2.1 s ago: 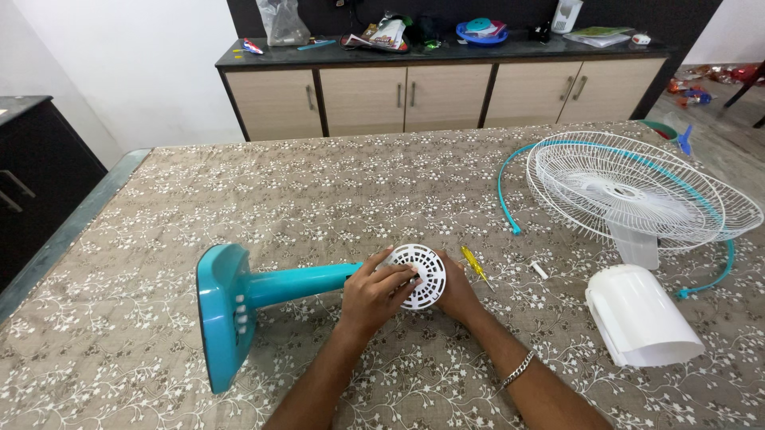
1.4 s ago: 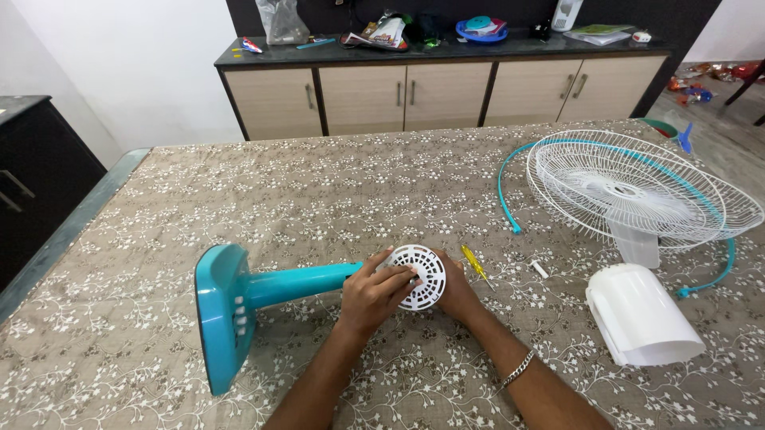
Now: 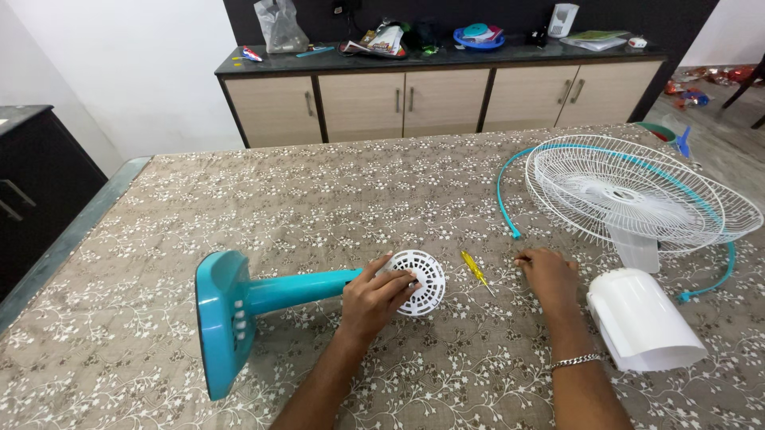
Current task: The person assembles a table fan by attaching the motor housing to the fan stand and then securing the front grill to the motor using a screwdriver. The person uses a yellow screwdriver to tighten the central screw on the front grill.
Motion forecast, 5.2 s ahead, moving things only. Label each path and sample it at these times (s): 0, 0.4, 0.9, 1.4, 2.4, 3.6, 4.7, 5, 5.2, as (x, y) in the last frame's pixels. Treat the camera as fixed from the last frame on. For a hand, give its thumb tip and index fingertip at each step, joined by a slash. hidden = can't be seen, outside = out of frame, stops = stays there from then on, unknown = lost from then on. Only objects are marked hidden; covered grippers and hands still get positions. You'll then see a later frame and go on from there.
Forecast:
right hand: (518, 264)/(518, 262) (520, 263)/(518, 258) (518, 265)/(516, 259) (524, 263)/(519, 258) (419, 273)/(438, 268) (421, 263)/(428, 272) (446, 252)/(438, 240) (427, 258)/(421, 251) (425, 261)/(418, 250)

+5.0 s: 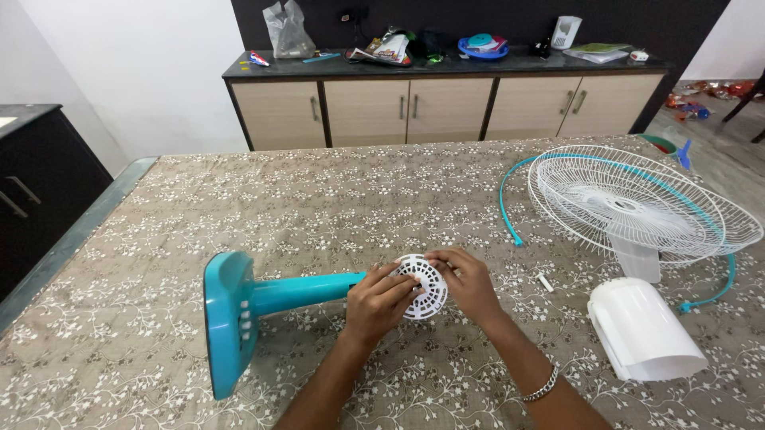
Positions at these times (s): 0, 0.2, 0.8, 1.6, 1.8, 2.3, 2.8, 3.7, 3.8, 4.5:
right hand: (433, 263)/(426, 256) (431, 265)/(424, 255) (425, 270)/(422, 263) (421, 275)/(420, 272) (420, 275)/(420, 271) (418, 279)/(420, 270) (422, 282)/(423, 269) (424, 284)/(421, 272) (424, 283)/(421, 272) (419, 276)/(419, 266)

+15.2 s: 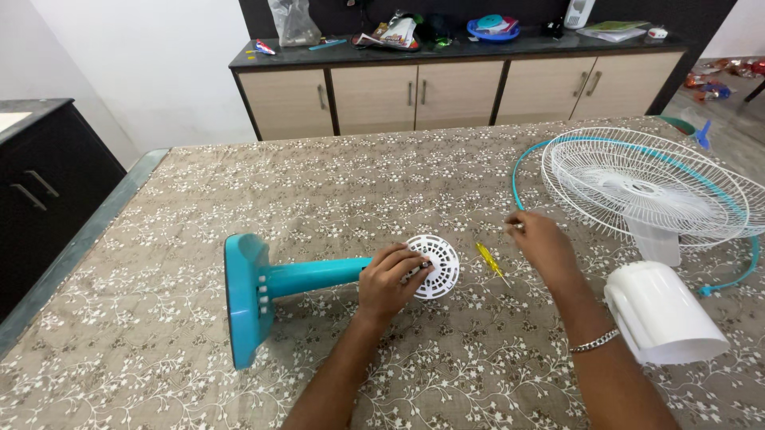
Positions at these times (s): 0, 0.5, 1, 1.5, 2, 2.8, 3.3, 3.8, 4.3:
left hand: (428, 269)/(422, 259) (428, 271)/(422, 254) (424, 271)/(421, 254) (423, 271)/(421, 256) (423, 272)/(421, 255) (435, 297)/(418, 250) stops
right hand: (506, 230)/(507, 226) (551, 257)/(551, 248) (537, 255)/(543, 253) (535, 254)/(537, 250) (523, 252)/(527, 246) (451, 264)/(449, 255) (442, 265)/(443, 259) (434, 280)/(435, 268) (429, 284)/(425, 270)

